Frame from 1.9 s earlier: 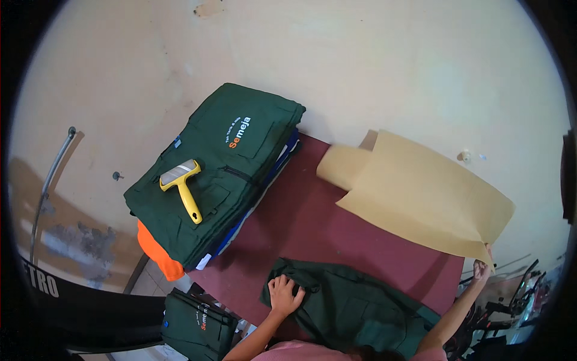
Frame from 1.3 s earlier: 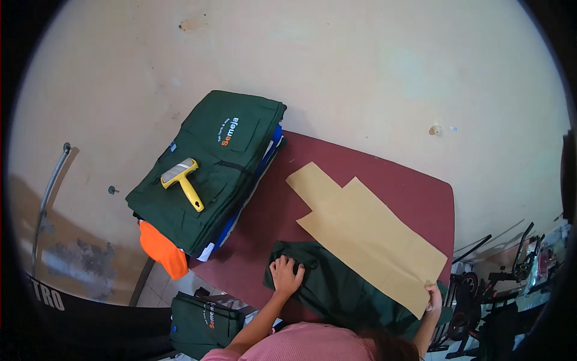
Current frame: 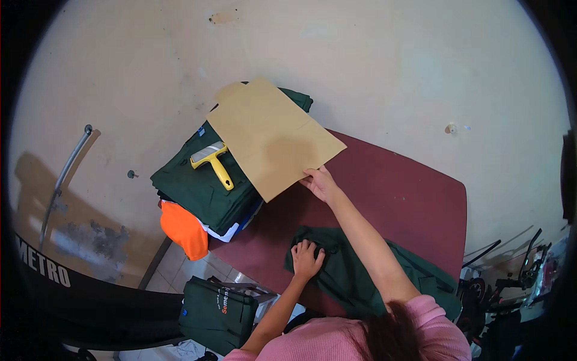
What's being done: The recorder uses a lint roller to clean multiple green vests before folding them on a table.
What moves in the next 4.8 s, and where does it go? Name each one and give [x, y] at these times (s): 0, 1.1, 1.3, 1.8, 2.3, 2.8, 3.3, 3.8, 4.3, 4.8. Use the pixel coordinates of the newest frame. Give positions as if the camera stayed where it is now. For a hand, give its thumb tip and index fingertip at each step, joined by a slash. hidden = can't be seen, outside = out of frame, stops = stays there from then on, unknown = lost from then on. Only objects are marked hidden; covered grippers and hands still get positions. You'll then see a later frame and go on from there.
brown paper sheet: [270, 137] [272, 138] [270, 128] [236, 142] stops
green printed vest: [371, 275] [371, 275] [371, 275] [371, 275] [378, 276] [382, 278] [391, 243] [382, 243] stops
left hand: [323, 251]/[315, 246] [275, 184]/[276, 185] [254, 164]/[257, 162] [189, 199]/[189, 201] [316, 251]/[302, 245] [307, 240]/[308, 238] [331, 150]/[335, 148] [316, 241]/[306, 222] [298, 259]/[285, 244] [273, 238]/[268, 240]
right hand: [305, 168]/[307, 160] [380, 316]/[388, 306] [382, 315]/[389, 307] [381, 319]/[390, 308] [422, 332]/[431, 326] [448, 314]/[446, 316] [487, 239]/[482, 237] [434, 289]/[443, 281] [411, 310]/[424, 301] [412, 310]/[423, 300]

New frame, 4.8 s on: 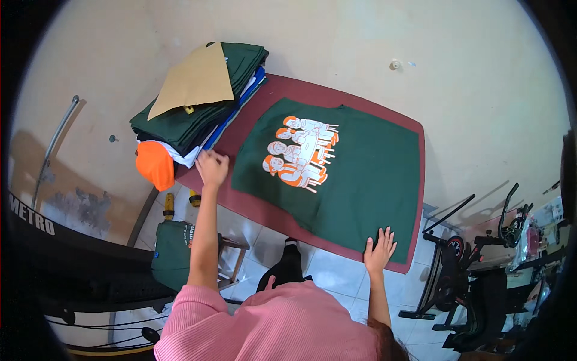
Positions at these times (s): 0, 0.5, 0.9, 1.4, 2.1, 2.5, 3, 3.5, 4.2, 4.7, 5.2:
brown paper sheet: [194, 81] [190, 76] [183, 64] [179, 72] [193, 88] stops
yellow lint roller: [189, 109] [189, 109] [189, 109] [185, 101] [371, 239] [358, 230] [323, 227] [270, 169] [300, 211] [271, 171] [285, 172]
left hand: [225, 158]/[222, 162] [185, 109]/[184, 101] [163, 92]/[166, 85] [162, 100]/[166, 90] [281, 186]/[286, 174] [303, 198]/[311, 189] [253, 165]/[249, 153] [236, 174]/[231, 167] [240, 182]/[238, 178] [250, 146]/[254, 138] [245, 155]/[242, 136]
right hand: [371, 240]/[382, 230] [307, 206]/[316, 193] [208, 140]/[205, 126] [201, 118]/[205, 104] [352, 274]/[358, 263] [340, 263]/[344, 254] [340, 244]/[340, 259] [282, 184]/[285, 191] [316, 227]/[315, 244] [284, 187]/[285, 205] [294, 190]/[292, 209]

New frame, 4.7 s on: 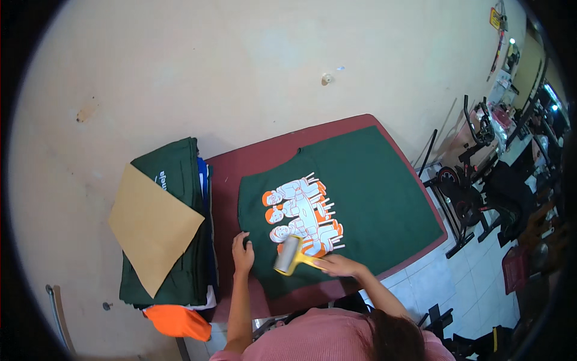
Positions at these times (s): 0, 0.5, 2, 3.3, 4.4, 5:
yellow lint roller: [297, 258] [309, 248] [295, 165] [330, 147] [333, 206] [325, 195]
left hand: [248, 243]/[246, 234] [251, 256]/[235, 241] [258, 259]/[244, 249] [362, 283]/[350, 281] [355, 283]/[356, 292] [356, 278]/[356, 293]
right hand: [317, 261]/[326, 272] [328, 257]/[335, 270] [304, 177]/[306, 179] [325, 155]/[321, 167] [354, 219]/[357, 233] [351, 201]/[347, 202]

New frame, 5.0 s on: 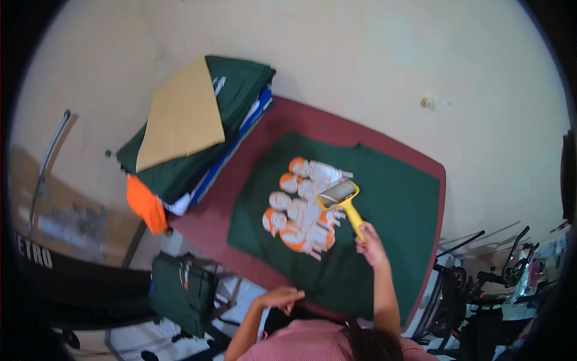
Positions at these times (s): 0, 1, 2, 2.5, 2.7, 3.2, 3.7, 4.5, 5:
yellow lint roller: [343, 202] [257, 239] [417, 313] [377, 194] [372, 169] [389, 286] [412, 219] [396, 286] [438, 202]
left hand: [304, 292]/[293, 303] [304, 293]/[304, 288] [294, 283]/[289, 293] [295, 289]/[288, 296] [295, 296]/[289, 300] [301, 293]/[294, 291] [308, 288]/[296, 286] [312, 279]/[296, 282] [298, 291]/[291, 298]
right hand: [363, 226]/[359, 224] [280, 237]/[291, 241] [429, 325]/[424, 327] [387, 212]/[378, 220] [375, 190]/[366, 194] [395, 313]/[384, 313] [403, 247]/[389, 249] [384, 312]/[372, 314] [428, 218]/[422, 217]

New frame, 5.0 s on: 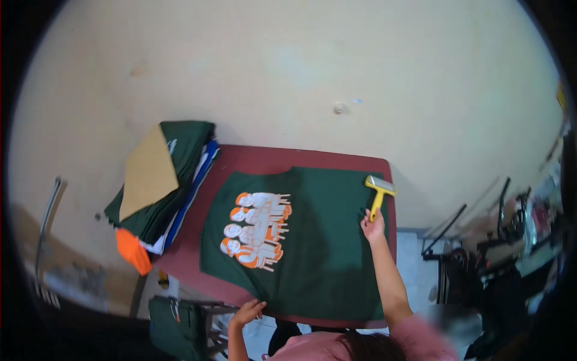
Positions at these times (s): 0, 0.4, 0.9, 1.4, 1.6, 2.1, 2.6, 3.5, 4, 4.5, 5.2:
yellow lint roller: [380, 191] [367, 260] [323, 251] [158, 148] [151, 173] stops
left hand: [265, 303]/[261, 311] [259, 295]/[261, 303] [212, 270]/[214, 277] [207, 266]/[201, 267] [208, 268]/[203, 268] [206, 267]/[202, 267] [231, 283]/[221, 268] [260, 295]/[262, 289] [266, 243]/[265, 227] [257, 248]/[257, 232] [289, 219]/[286, 205]
right hand: [377, 209]/[371, 210] [389, 275]/[386, 282] [348, 256]/[352, 261] [175, 166]/[174, 179] [155, 179]/[161, 187] [236, 240]/[236, 231] [349, 303]/[360, 292] [382, 313]/[378, 308] [382, 260]/[394, 252] [367, 262]/[380, 252] [367, 221]/[369, 208]

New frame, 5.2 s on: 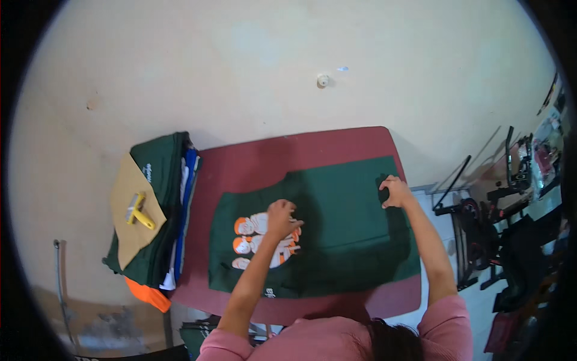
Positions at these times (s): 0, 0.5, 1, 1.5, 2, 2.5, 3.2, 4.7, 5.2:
green printed vest: [316, 235] [315, 233] [320, 239] [307, 253] [309, 246] [315, 244] [355, 247] [331, 273] [337, 266]
left hand: [300, 222]/[292, 208] [301, 220]/[292, 179] [306, 222]/[296, 199] [292, 270]/[288, 262] [227, 240]/[221, 232] [223, 229]/[221, 224] [320, 197]/[319, 183] [278, 268]/[279, 260] [285, 244]/[283, 242]
right hand: [384, 204]/[384, 189] [378, 197]/[373, 159] [382, 200]/[388, 174] [398, 263]/[402, 252] [265, 324]/[257, 311] [239, 307]/[235, 290] [359, 313]/[366, 303] [380, 236]/[374, 230] [374, 224]/[374, 221]

